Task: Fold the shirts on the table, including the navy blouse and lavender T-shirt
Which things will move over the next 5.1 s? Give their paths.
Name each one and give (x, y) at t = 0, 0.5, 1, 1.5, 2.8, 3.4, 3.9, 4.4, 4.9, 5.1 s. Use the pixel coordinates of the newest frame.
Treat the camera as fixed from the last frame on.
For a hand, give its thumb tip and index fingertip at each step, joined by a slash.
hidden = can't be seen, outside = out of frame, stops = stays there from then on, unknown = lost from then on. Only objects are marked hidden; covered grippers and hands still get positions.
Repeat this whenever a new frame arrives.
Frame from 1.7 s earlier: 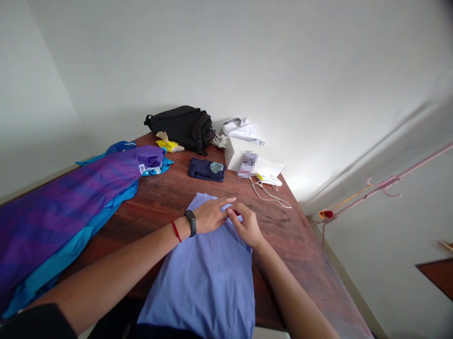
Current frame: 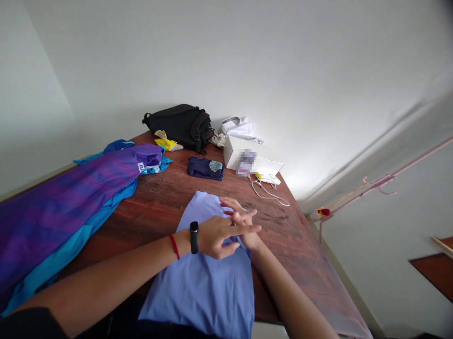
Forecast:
left hand: (235, 246)/(259, 227) (238, 251)/(259, 223) (240, 244)/(259, 220) (242, 237)/(242, 195) (244, 224)/(239, 221) (246, 222)/(241, 220) (244, 218)/(246, 221) (238, 211)/(229, 224) (237, 213)/(220, 229) (237, 211)/(221, 229)
right hand: (235, 212)/(222, 203) (226, 210)/(217, 208) (228, 209)/(220, 210) (242, 200)/(234, 197) (237, 208)/(230, 195) (237, 206)/(228, 199) unknown

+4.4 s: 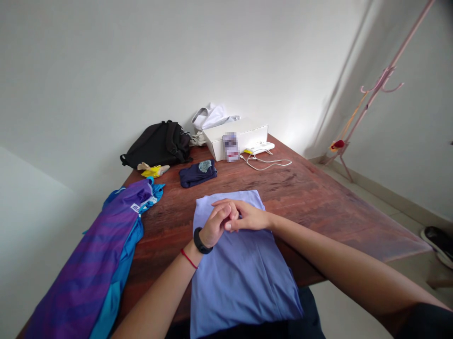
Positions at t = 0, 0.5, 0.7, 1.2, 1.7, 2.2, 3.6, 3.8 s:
left hand: (229, 206)/(231, 220) (230, 208)/(226, 229) (230, 205)/(227, 228) (236, 207)/(233, 225) (230, 201)/(230, 218) (227, 211)/(230, 201) (216, 207)/(210, 194) (216, 209)/(211, 198)
right hand: (225, 228)/(212, 206) (225, 236)/(209, 207) (225, 230)/(212, 211) (222, 228)/(214, 215) (222, 223)/(220, 212) (225, 223)/(223, 195) (241, 200)/(245, 193) (242, 202)/(247, 199)

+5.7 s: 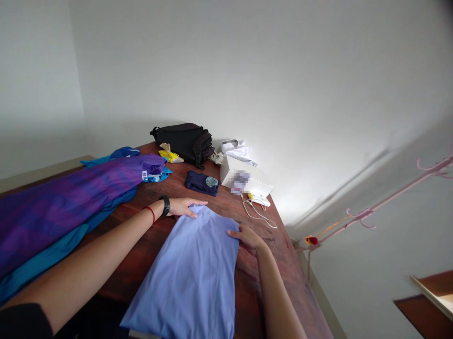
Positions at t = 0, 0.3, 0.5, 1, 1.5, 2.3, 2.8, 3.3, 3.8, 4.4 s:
lavender T-shirt: (194, 269) (195, 267) (196, 262) (216, 205) (201, 259) (202, 253) (204, 243) stops
right hand: (227, 234)/(226, 232) (227, 233)/(227, 229) (227, 229)/(226, 225) (245, 189)/(244, 187) (231, 283)/(230, 282) (235, 239)/(231, 242) (229, 230)/(231, 231) (216, 231)/(215, 220) (207, 239)/(213, 225) (206, 240)/(213, 224)

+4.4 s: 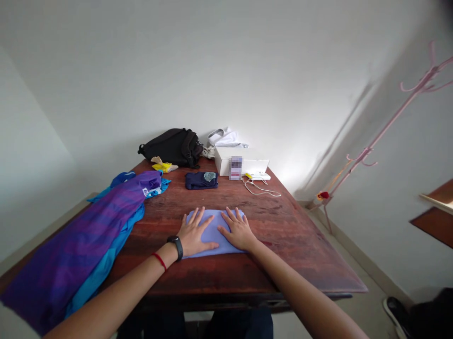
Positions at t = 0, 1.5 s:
lavender T-shirt: (214, 233) (224, 233)
left hand: (217, 246)/(213, 216) (236, 221)/(231, 222)
right hand: (218, 228)/(221, 213) (248, 195)/(246, 196)

